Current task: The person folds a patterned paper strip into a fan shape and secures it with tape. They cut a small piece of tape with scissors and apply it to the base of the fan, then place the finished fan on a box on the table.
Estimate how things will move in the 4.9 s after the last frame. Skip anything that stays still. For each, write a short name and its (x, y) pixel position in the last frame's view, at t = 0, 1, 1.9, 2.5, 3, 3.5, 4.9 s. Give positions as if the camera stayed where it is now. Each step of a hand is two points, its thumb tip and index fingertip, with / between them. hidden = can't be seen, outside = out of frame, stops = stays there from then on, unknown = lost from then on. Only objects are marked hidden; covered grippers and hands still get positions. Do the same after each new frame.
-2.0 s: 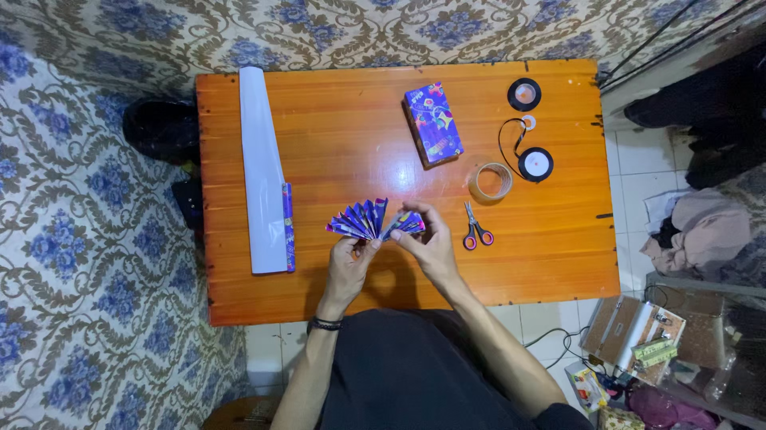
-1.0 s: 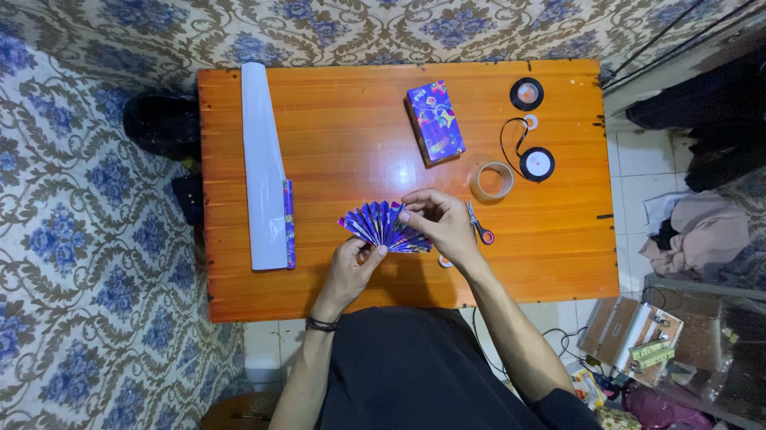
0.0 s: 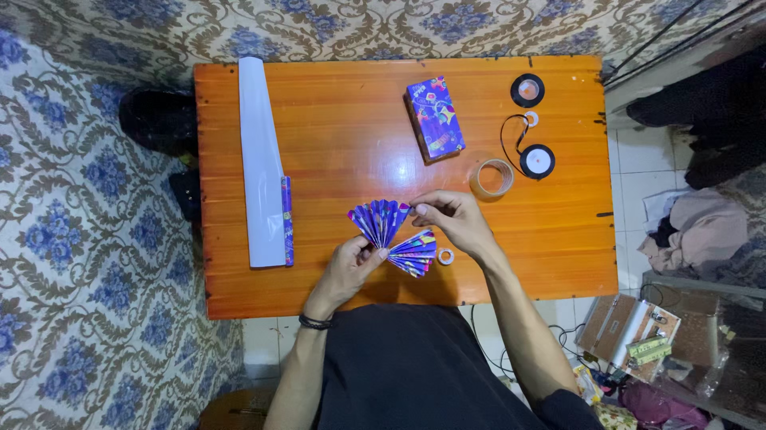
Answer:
left hand: (387, 252)/(384, 255) (368, 242)/(376, 233) (379, 257)/(389, 250) (385, 261)/(391, 255) (381, 260)/(390, 252) (379, 260)/(390, 251) (379, 260)/(381, 257)
right hand: (421, 208)/(413, 204) (420, 225)/(414, 223) (420, 225)/(414, 223) (419, 231)/(419, 227) (419, 234)/(420, 228) (414, 237)/(416, 230) (426, 236)/(424, 223)

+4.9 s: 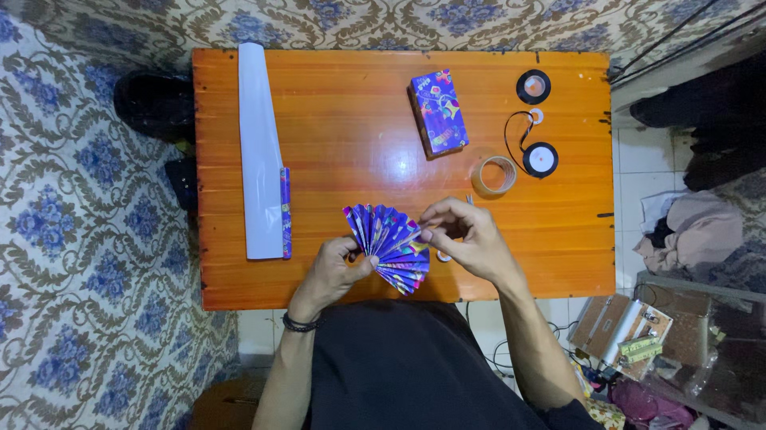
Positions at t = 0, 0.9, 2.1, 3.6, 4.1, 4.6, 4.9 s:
right hand: (426, 235)/(425, 222) (419, 227)/(417, 214) (418, 226)/(414, 223) (416, 245)/(415, 233) (421, 246)/(418, 238) (431, 247)/(409, 240) (420, 251)/(412, 240)

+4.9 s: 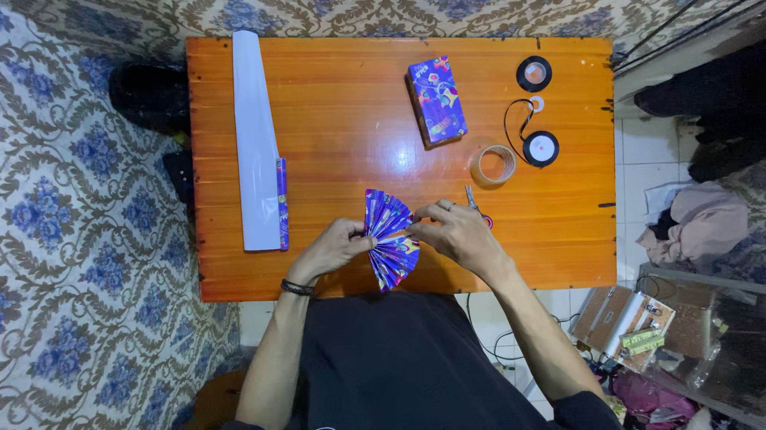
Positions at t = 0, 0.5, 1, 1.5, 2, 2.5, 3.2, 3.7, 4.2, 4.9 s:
purple patterned paper fan: (389, 236) (389, 237) (388, 239) (388, 240) (383, 231) (378, 230) (375, 226) (367, 210) (369, 210) (365, 204)
left hand: (378, 240)/(382, 244) (377, 241)/(376, 248) (374, 242)/(379, 245) (374, 243)/(378, 246) (379, 232)/(371, 204) (389, 233)/(384, 220) (385, 234)/(381, 227) (374, 225)/(372, 224) (376, 218)/(371, 216) (375, 218)/(368, 215)
right hand: (418, 242)/(409, 231) (415, 237)/(410, 223) (417, 233)/(411, 227) (413, 235)/(409, 228) (409, 231)/(406, 225) (396, 229)/(395, 223) (391, 232)/(388, 226) (382, 231)/(380, 227) (385, 225)/(391, 214) (384, 227)/(390, 214)

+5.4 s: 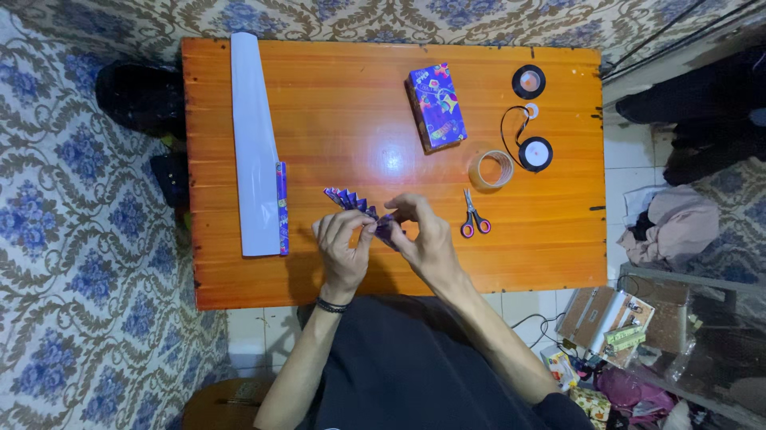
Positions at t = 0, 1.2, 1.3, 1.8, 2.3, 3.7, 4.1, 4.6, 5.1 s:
purple patterned paper fan: (365, 213) (369, 204) (370, 204) (377, 236) (379, 242) (374, 234) (371, 239) (365, 235) (367, 234)
left hand: (375, 223)/(370, 220) (382, 225)/(377, 218) (382, 225)/(377, 217) (378, 228)/(372, 224) (382, 233)/(377, 230) (381, 234)/(377, 229) (388, 239)/(384, 231) (383, 236)/(380, 229) (386, 231)/(382, 226)
right hand: (391, 224)/(397, 202) (389, 226)/(393, 199) (389, 225)/(394, 198) (389, 224)/(388, 210) (392, 229)/(386, 222) (392, 232)/(390, 222) (397, 238)/(396, 230) (386, 235)/(385, 227) (392, 231)/(391, 225)

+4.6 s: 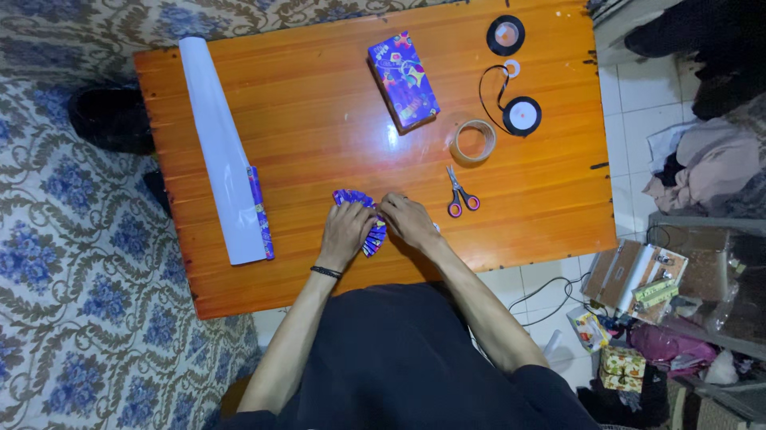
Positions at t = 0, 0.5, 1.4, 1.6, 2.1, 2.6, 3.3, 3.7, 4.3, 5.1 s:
small beige tape roll: (436, 228) hidden hidden hidden (428, 230) (433, 231) (454, 227) (470, 221) (466, 218) (460, 221)
left hand: (377, 221)/(373, 214) (380, 214)/(376, 210) (382, 223)/(379, 217) (370, 220)/(369, 215) (377, 228)/(377, 224) (419, 253)/(418, 245) (450, 233)/(450, 222) (472, 234)/(466, 221) (467, 233)/(461, 217) (453, 224)/(452, 206)
right hand: (382, 218)/(380, 211) (387, 213)/(386, 207) (390, 218)/(389, 213) (391, 223)/(389, 216) (438, 229)/(440, 215) (429, 240)/(439, 221) (460, 237)/(460, 222) (476, 228)/(473, 210) (473, 226)/(467, 209) (466, 236)/(467, 217)

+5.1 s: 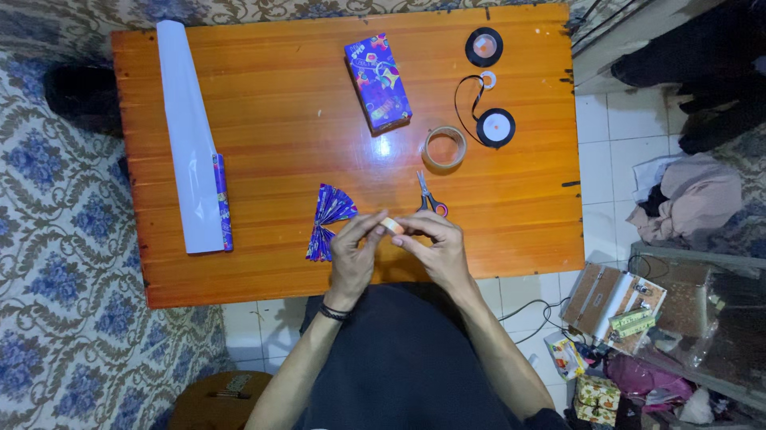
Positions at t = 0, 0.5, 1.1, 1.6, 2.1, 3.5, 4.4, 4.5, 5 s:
small beige tape roll: (391, 226) (386, 227) (388, 227) (388, 230) (390, 239) (381, 243) (383, 238) (388, 233) (391, 238)
left hand: (383, 228)/(384, 210) (379, 228)/(382, 213) (377, 229)/(378, 213) (380, 231)/(381, 212) (384, 240)/(383, 224) (372, 241)/(377, 226) (382, 238)/(387, 225) (377, 243)/(375, 216) (381, 238)/(382, 223)
right hand: (395, 241)/(397, 222) (395, 241)/(386, 219) (397, 242)/(389, 217) (400, 244)/(390, 221) (399, 243)/(396, 234) (390, 251)/(383, 237) (394, 246)/(387, 230) (397, 241)/(390, 228) (400, 242)/(394, 233)

